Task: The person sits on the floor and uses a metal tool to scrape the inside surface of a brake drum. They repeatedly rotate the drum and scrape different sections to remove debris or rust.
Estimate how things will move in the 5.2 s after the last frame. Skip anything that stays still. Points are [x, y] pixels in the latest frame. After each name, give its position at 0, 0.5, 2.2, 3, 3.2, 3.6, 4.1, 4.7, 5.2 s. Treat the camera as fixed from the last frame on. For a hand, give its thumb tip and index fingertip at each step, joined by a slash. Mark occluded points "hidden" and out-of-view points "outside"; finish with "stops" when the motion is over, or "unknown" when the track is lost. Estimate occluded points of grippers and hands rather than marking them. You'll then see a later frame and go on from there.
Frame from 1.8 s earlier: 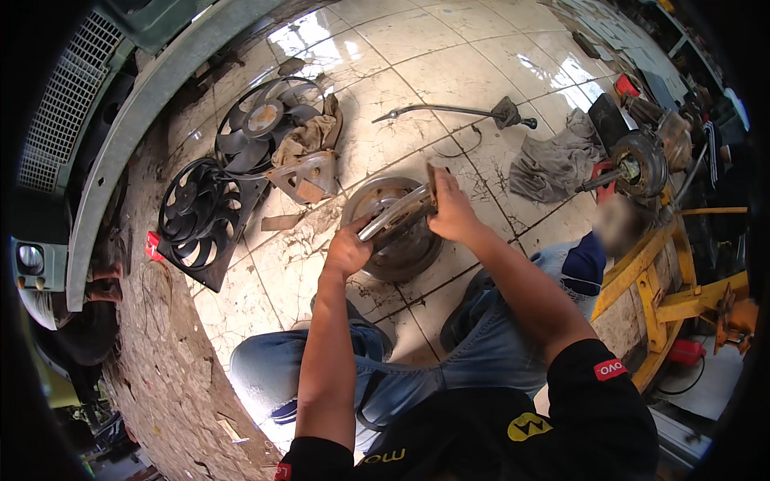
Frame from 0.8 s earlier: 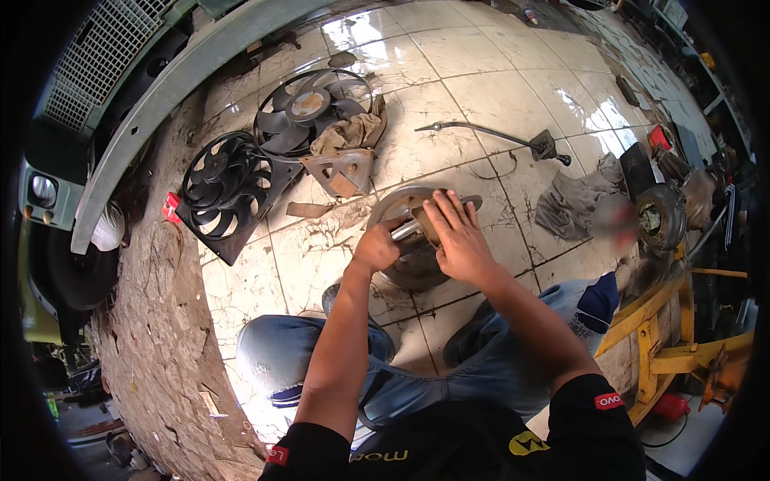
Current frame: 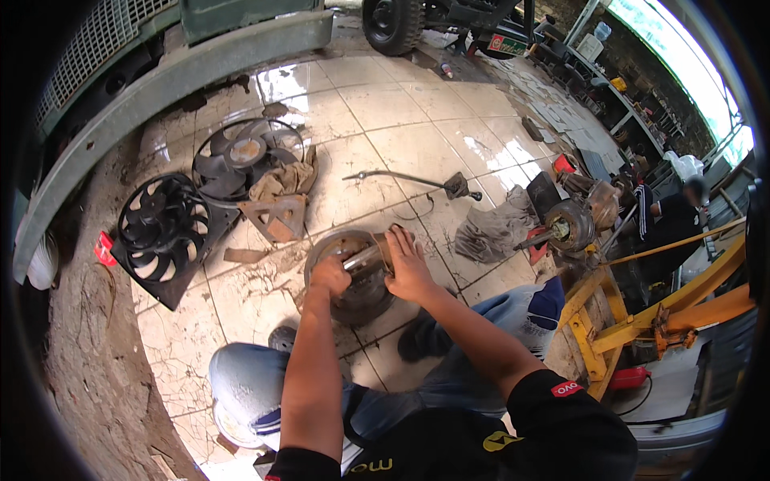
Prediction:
brown sandpaper piece: [384, 249] [371, 260] [391, 247] [390, 259] [373, 250] [370, 251] [371, 249] [374, 254] [384, 237]
left hand: [343, 274]/[351, 252] [344, 275]/[352, 254] [334, 283]/[337, 262] [333, 278]/[345, 258] [328, 271]/[344, 251] [334, 276]/[351, 254] [340, 279]/[356, 255] stops
right hand: [390, 275]/[391, 232] [386, 280]/[371, 242] [398, 269]/[400, 231] [392, 276]/[394, 237] [374, 270]/[379, 227] [367, 276]/[375, 229] [371, 277]/[374, 226] [374, 284]/[371, 240] [390, 233]/[387, 233]

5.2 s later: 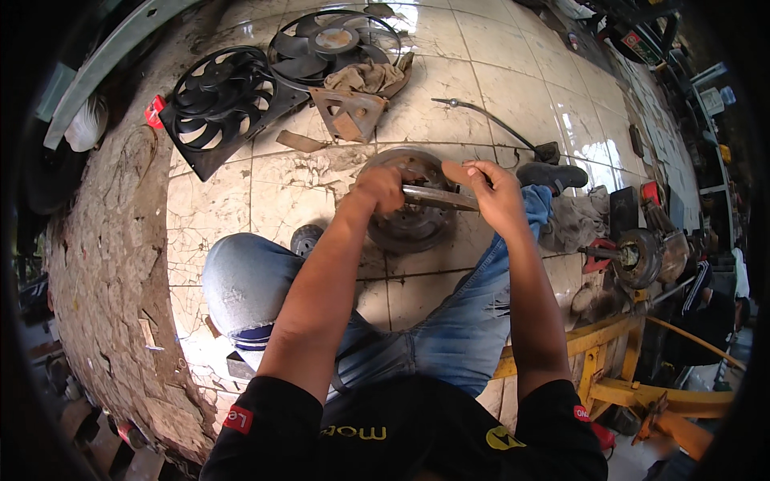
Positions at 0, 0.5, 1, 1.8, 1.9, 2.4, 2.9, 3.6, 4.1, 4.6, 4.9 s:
long shiny metal part: [431, 197] [429, 187] [429, 178] [428, 178] [428, 177] [429, 178] [430, 177] [428, 179] [422, 187] [424, 189] [414, 193]
brown sandpaper piece: [457, 173] [441, 167] [451, 160] [448, 153] [449, 155] [451, 162] [455, 165] [465, 165] [444, 173] [448, 189] [429, 182]
left hand: [393, 199]/[417, 180] [396, 191]/[418, 172] [400, 187]/[421, 167] [400, 185]/[419, 167] [398, 183]/[418, 163] [403, 184]/[418, 166] [399, 187]/[419, 164] [398, 189]/[416, 166] [395, 196]/[412, 174] [395, 200]/[410, 176] [392, 201]/[407, 178]
right hand: [466, 171]/[463, 169] [423, 192]/[447, 152] [434, 205]/[456, 156] [436, 194]/[456, 146] [436, 190]/[456, 141] [439, 197]/[461, 148] [438, 206]/[461, 159] [458, 188]/[463, 168] [454, 165]/[451, 143] [462, 163]/[465, 140] [444, 168]/[446, 144]

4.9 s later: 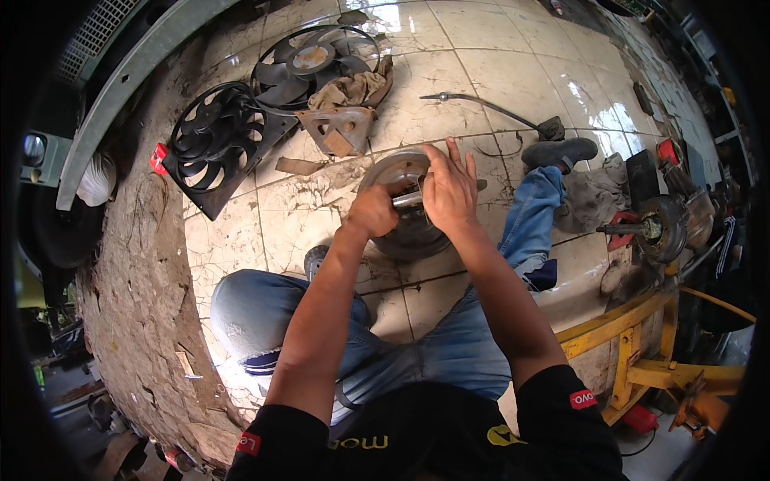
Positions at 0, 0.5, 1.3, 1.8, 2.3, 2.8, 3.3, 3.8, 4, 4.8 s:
long shiny metal part: [413, 200] [419, 198] [416, 199] [421, 194] [430, 193] [420, 190] [408, 195] [400, 199] [433, 188] [421, 191]
brown sandpaper piece: [422, 188] [424, 190] [428, 195] [440, 195] [464, 187] hidden hidden hidden [472, 191] [455, 174]
right hand: [436, 170]/[433, 145] [436, 168]/[438, 149] [429, 172]/[432, 150] [442, 164]/[448, 142] [468, 155]/[474, 142] [436, 157]/[440, 139] [423, 165]/[424, 142] [409, 175]/[408, 155] [474, 155]/[470, 151] [456, 155]/[451, 147]

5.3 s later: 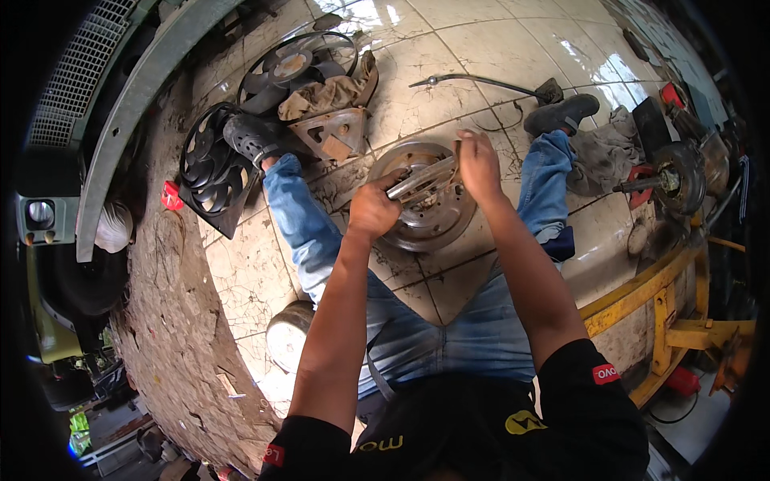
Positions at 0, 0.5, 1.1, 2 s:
long shiny metal part: [421, 178] [421, 175] [407, 184] [414, 182]
right hand: [462, 134]/[451, 133] [463, 134]/[467, 128] [417, 160]/[424, 133] [419, 152]/[430, 126]

